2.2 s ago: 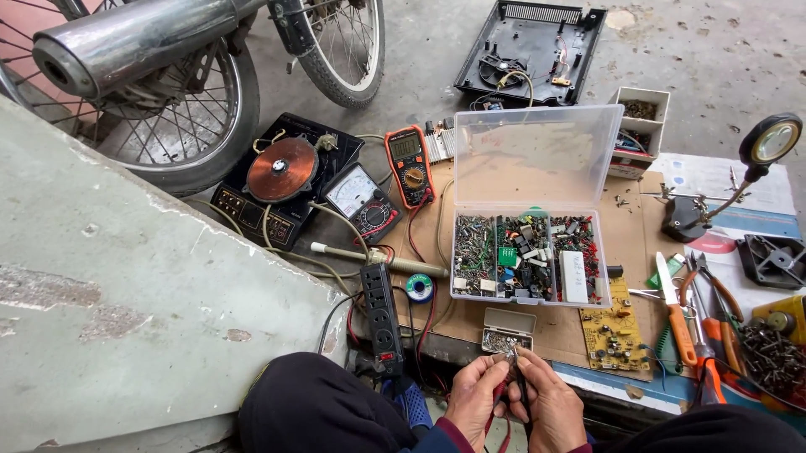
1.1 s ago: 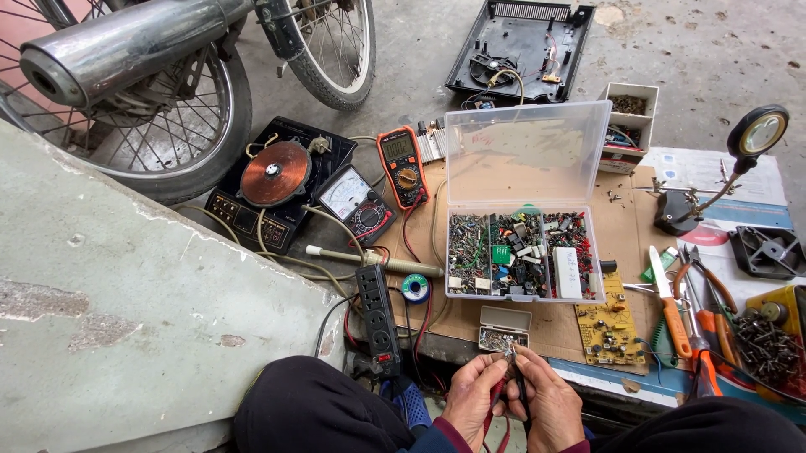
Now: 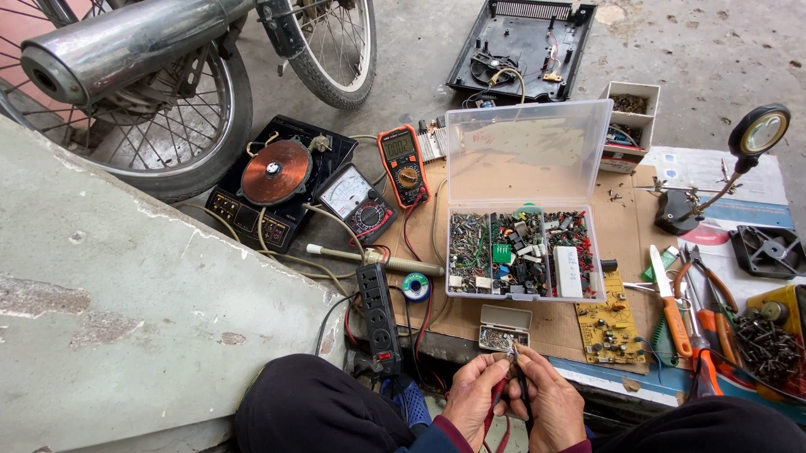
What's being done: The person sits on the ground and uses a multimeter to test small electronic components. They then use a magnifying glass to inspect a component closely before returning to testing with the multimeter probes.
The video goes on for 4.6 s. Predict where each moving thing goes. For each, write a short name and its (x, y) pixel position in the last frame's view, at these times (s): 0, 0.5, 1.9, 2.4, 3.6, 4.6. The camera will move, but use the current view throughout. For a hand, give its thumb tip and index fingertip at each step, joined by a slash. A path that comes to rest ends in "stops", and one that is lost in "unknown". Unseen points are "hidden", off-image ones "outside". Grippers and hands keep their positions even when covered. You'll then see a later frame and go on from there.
red multimeter probe: (499, 389) (499, 388) hidden hidden (460, 344) (462, 339)
black multimeter probe: (523, 384) (523, 383) (531, 357) (535, 363) (512, 335) (509, 333)
left hand: (502, 363)/(511, 362) (504, 361)/(513, 360) (480, 345)/(483, 345) (472, 341)/(474, 338) (471, 332)/(472, 334) (478, 330)/(474, 326)
right hand: (527, 362)/(521, 347) (528, 360)/(521, 345) (530, 334)/(529, 325) (533, 334)/(533, 330) (508, 343)/(505, 329) (504, 339)/(506, 332)

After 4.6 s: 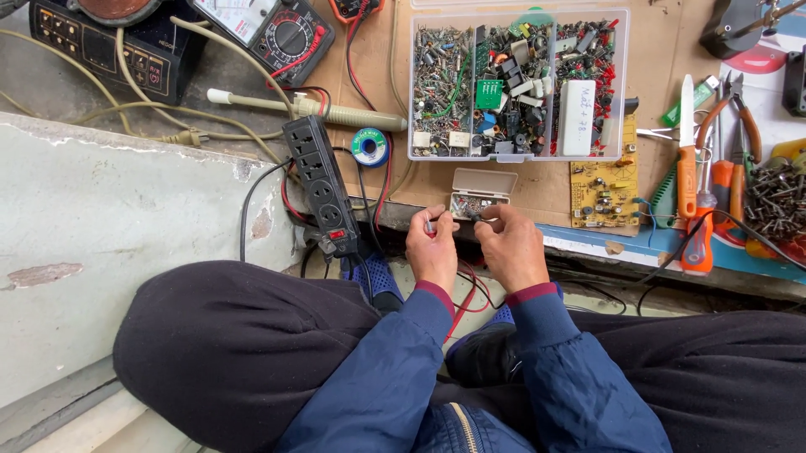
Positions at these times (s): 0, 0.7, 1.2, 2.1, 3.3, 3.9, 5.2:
red multimeter probe: (429, 226) (452, 216) (450, 215) (452, 208) (456, 215) (455, 216) hidden
black multimeter probe: (485, 221) (476, 218) (479, 219) (507, 224) (493, 225) (489, 223) (507, 235)
left hand: (448, 216)/(444, 210) (462, 214)/(461, 205) (465, 214)/(462, 210) (470, 207)/(465, 207) (482, 217)/(482, 207) (478, 222)/(474, 206) (467, 211)/(471, 213)
right hand: (478, 229)/(482, 219) (480, 227)/(482, 219) (484, 231)/(485, 222) (495, 237)/(498, 223) (501, 224)/(492, 210) (498, 225)/(487, 212) (513, 224)/(505, 206)

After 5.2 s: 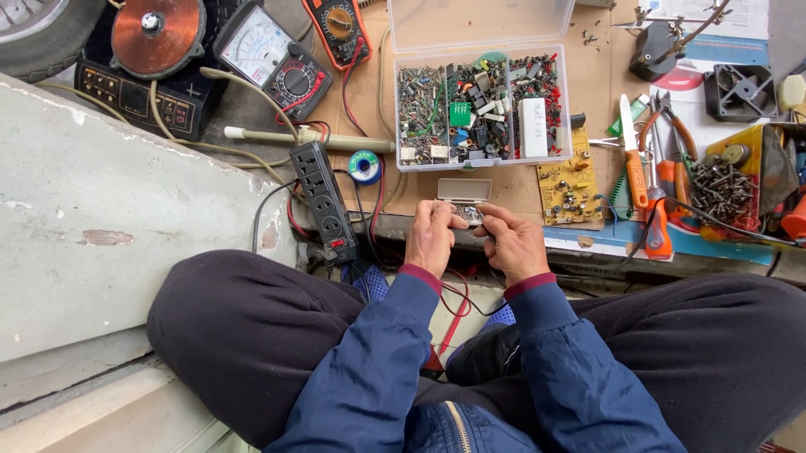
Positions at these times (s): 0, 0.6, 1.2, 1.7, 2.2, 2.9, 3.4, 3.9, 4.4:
left hand: (449, 209)/(453, 214) (463, 221)/(459, 213) (464, 220)/(460, 214) (464, 221)/(460, 214) (462, 221)/(462, 218) (458, 240)/(460, 237) stops
right hand: (489, 218)/(482, 205) (492, 220)/(484, 207) (488, 220)/(480, 208) (486, 223)/(479, 211) (485, 228)/(475, 222) (489, 243)/(478, 233) stops

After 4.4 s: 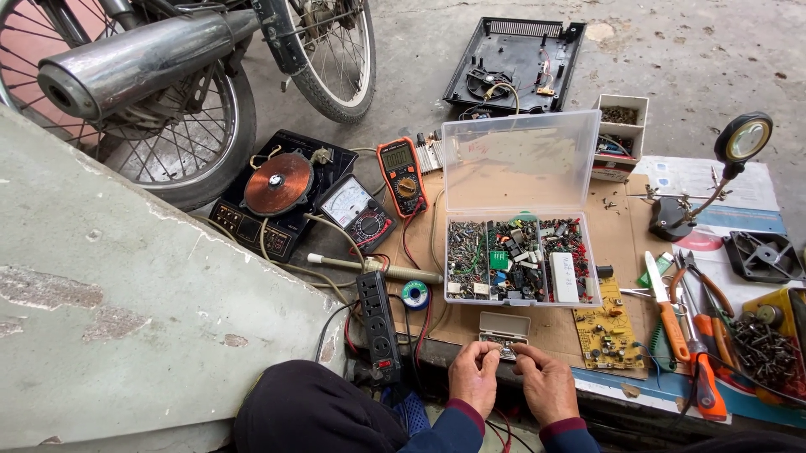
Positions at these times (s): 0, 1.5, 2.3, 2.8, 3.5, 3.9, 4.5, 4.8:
black multimeter probe: hidden (525, 359) (521, 340) hidden hidden hidden hidden hidden
left hand: (494, 356)/(497, 353) (495, 338)/(496, 338) (467, 337)/(466, 333) (472, 340)/(472, 338) (475, 343)/(476, 341) stops
right hand: (524, 362)/(514, 350) (520, 343)/(514, 334) (522, 339)/(519, 332) (497, 339)/(497, 332) (496, 339)/(498, 333) (499, 342)/(497, 337) (496, 340)/(492, 334) (494, 341)/(493, 342)

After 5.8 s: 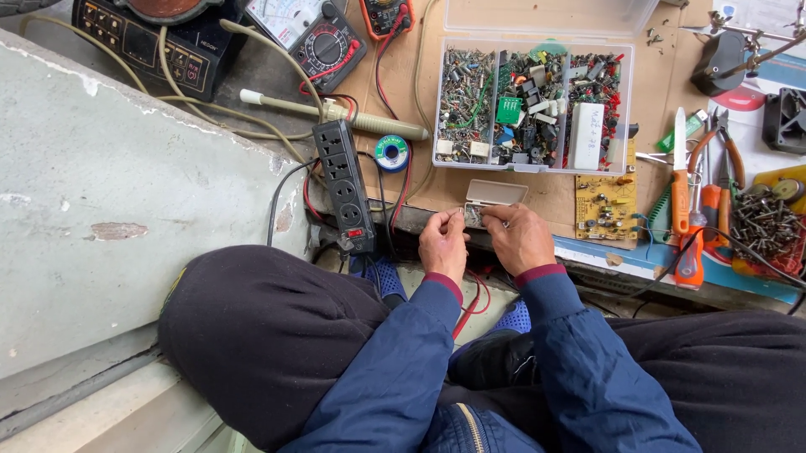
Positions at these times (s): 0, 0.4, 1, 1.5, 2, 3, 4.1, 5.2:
left hand: (461, 215)/(460, 214) (475, 216)/(473, 211) (477, 219)/(474, 213) (478, 220)/(474, 214) (474, 219)/(473, 213) (485, 215)/(484, 211) (478, 237)/(481, 233) (478, 237)/(481, 234)
right hand: (487, 221)/(481, 212) (491, 222)/(486, 210) (491, 228)/(484, 220) (492, 228)/(485, 220) (506, 235)/(500, 226) (513, 223)/(502, 212) (507, 244)/(496, 232) (507, 244)/(498, 231)

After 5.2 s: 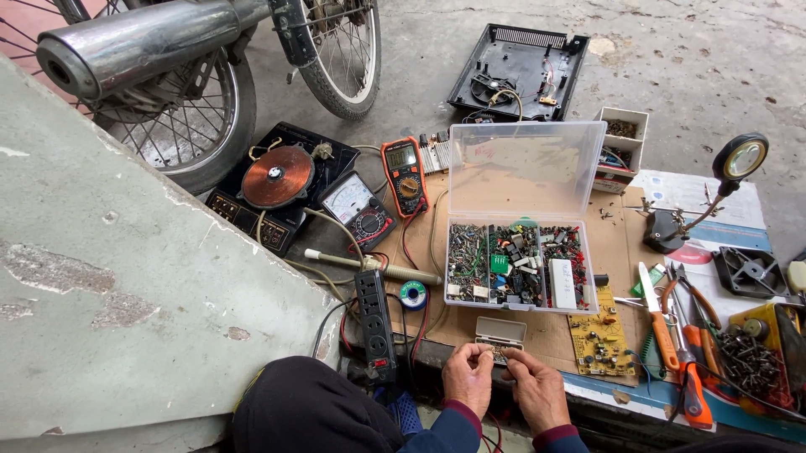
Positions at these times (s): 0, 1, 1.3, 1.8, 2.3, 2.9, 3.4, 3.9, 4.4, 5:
black multimeter probe: (506, 362) (508, 361) (508, 363) (523, 354) (523, 348) hidden hidden hidden hidden hidden
left hand: (487, 357)/(489, 355) (488, 357)/(491, 354) (488, 358)/(491, 356) (481, 343)/(481, 336) (463, 334)/(463, 335) (463, 338)/(465, 337) (468, 340)/(470, 338) (468, 340)/(468, 339) (471, 340)/(470, 338) (483, 338)/(480, 335)
right hand: (513, 364)/(504, 352) (515, 363)/(506, 351) (515, 365)/(506, 353) (526, 356)/(519, 347) (523, 349)/(517, 339) (492, 341)/(489, 334) (488, 341)/(485, 336) (487, 342)/(484, 336) (488, 342)/(481, 335) (494, 343)/(488, 335)

